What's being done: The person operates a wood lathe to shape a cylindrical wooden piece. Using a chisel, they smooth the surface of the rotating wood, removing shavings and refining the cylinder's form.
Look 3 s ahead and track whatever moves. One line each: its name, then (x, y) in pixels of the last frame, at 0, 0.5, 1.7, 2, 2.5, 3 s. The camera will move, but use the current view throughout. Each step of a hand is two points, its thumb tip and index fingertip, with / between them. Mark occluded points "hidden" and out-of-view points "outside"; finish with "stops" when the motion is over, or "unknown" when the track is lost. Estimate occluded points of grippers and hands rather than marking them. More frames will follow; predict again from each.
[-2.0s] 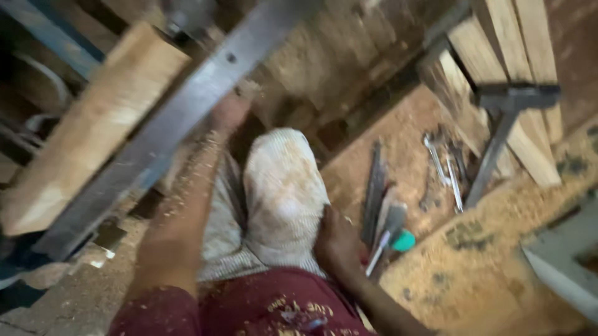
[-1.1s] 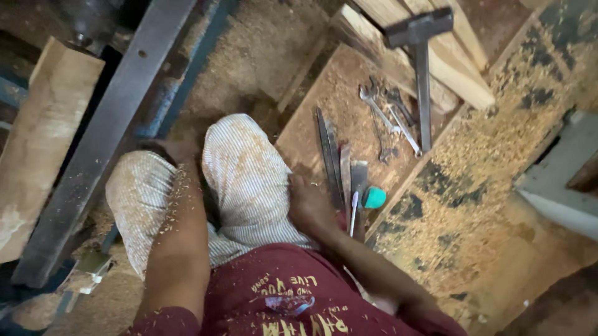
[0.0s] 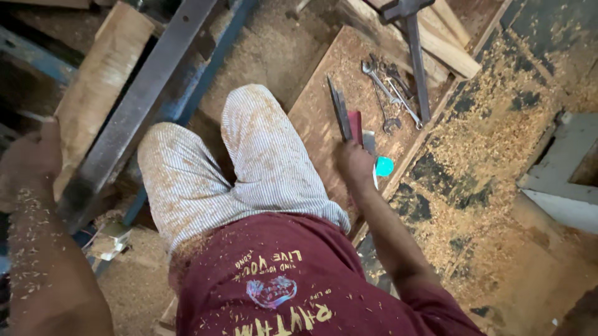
long steel turning chisel: (342, 121) (342, 120) (294, 138) (279, 149) (282, 145) (278, 140)
left hand: (50, 122)/(42, 138) (55, 90)/(43, 114) (129, 225)/(153, 209) (101, 226)/(115, 223) (47, 113)/(48, 122) (71, 104)/(72, 114)
right hand: (347, 150)/(350, 150) (340, 152)/(342, 157) (312, 169)/(325, 170) (297, 177)/(309, 177) (295, 171)/(306, 169) (291, 168)/(302, 167)

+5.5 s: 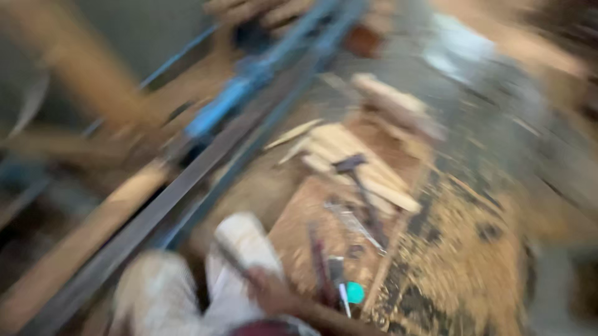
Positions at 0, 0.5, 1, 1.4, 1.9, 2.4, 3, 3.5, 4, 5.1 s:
long steel turning chisel: (238, 264) (213, 241) (221, 230) (220, 222) (216, 225) (200, 238) (184, 258) (172, 270) (157, 283) (153, 294)
left hand: (123, 288)/(127, 290) (163, 298)/(162, 292) (204, 215)/(209, 197) (203, 213)/(205, 194) (197, 214)/(199, 197) (183, 229)/(182, 211) (161, 248)/(161, 229) (147, 261)/(144, 242) (132, 275)/(127, 259) (120, 291)/(113, 275)
right hand: (253, 287)/(249, 279) (222, 254)/(222, 262) (232, 241)/(226, 239) (229, 241)/(222, 224) (226, 242)/(217, 229) (211, 256)/(199, 243) (196, 275)/(186, 263) (188, 285)/(177, 269) (175, 297)/(169, 279) (173, 304)/(164, 288)

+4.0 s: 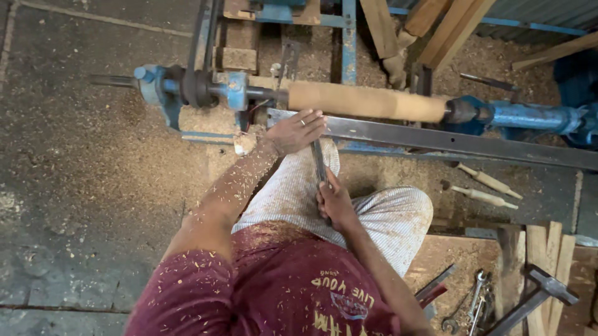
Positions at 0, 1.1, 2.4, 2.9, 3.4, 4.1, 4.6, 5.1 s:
long steel turning chisel: (319, 161) (308, 163) (348, 153) (354, 168) (369, 164) (384, 167) (390, 164) (418, 172)
left hand: (312, 137)/(324, 124) (296, 136)/(307, 123) (351, 131)/(364, 118) (355, 137)/(372, 128) (368, 145)/(385, 131) (385, 147)/(402, 134) (391, 146)/(408, 132) (390, 130)/(395, 107)
right hand: (321, 184)/(324, 167) (314, 186)/(314, 168) (342, 182)/(346, 164) (348, 191)/(355, 172) (364, 186)/(366, 171) (377, 190)/(383, 177) (382, 186)/(386, 172) (406, 193)/(400, 195)

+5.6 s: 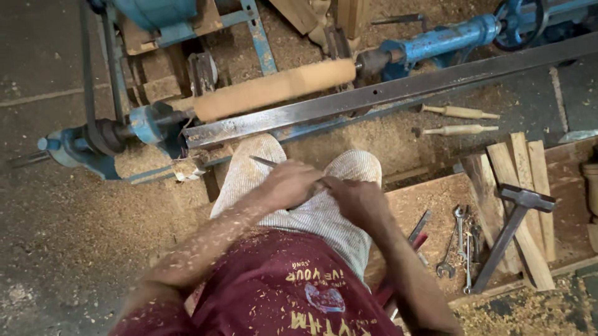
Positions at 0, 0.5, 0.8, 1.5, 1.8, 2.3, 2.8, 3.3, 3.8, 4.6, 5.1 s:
long steel turning chisel: (299, 175) (323, 147) (316, 166) (349, 150) (356, 146) (360, 138) (360, 138) (351, 142) (336, 148) (320, 154) (307, 159)
left hand: (317, 190)/(319, 182) (324, 159)/(322, 167) (305, 153)/(320, 136) (340, 150)/(344, 137) (350, 128)/(365, 116) (350, 121)/(364, 105) (348, 122)/(356, 108) (338, 124)/(345, 110) (322, 132)/(329, 116) (307, 134)/(313, 120) (293, 139)/(301, 123)
right hand: (336, 194)/(329, 183) (326, 185)/(322, 189) (321, 187)/(317, 191) (348, 176)/(344, 186) (356, 168)/(351, 160) (362, 160)/(363, 145) (364, 159)/(359, 144) (358, 165)/(355, 146) (341, 171)/(338, 151) (323, 175)/(319, 154) (310, 180)/(306, 160)

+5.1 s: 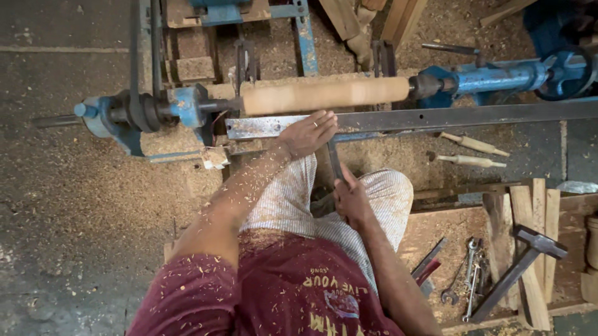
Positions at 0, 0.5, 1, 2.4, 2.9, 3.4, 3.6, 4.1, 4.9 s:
long steel turning chisel: (335, 161) (321, 163) (313, 160) (303, 158) (291, 158) (284, 159) (284, 157) (281, 150) (278, 155)
left hand: (322, 138)/(333, 123) (311, 140)/(319, 127) (303, 136)/(313, 120) (295, 134)/(305, 120) (277, 137)/(287, 122) (268, 136)/(278, 122) (266, 139)/(275, 122) (261, 133)/(265, 115) (249, 165)/(250, 155)
right hand: (336, 183)/(334, 162) (323, 185)/(322, 166) (314, 182)/(314, 163) (301, 183)/(304, 163) (294, 182)/(294, 161) (290, 182)/(292, 162) (290, 180)/(290, 159) (291, 168)/(288, 148) (290, 182)/(287, 165)

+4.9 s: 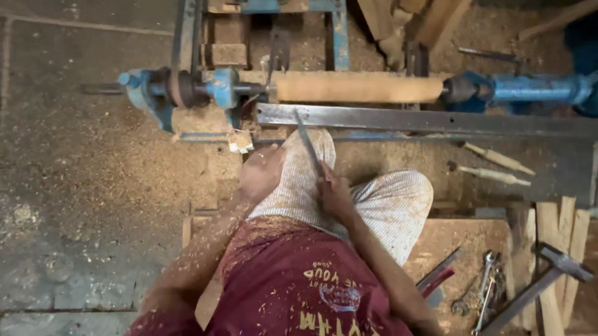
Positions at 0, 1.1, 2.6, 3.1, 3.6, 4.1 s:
long steel turning chisel: (311, 151) (363, 158) (389, 159) (387, 160) (378, 157) (386, 158)
left hand: (283, 159)/(285, 149) (357, 137)/(373, 122) (379, 138)/(398, 126) (373, 143)/(386, 128) (363, 140)/(376, 126) (373, 139)/(388, 124)
right hand: (321, 179)/(319, 162) (362, 178)/(364, 162) (384, 181)/(388, 164) (390, 179)/(385, 181) (385, 178)/(383, 168) (388, 177)/(384, 166)

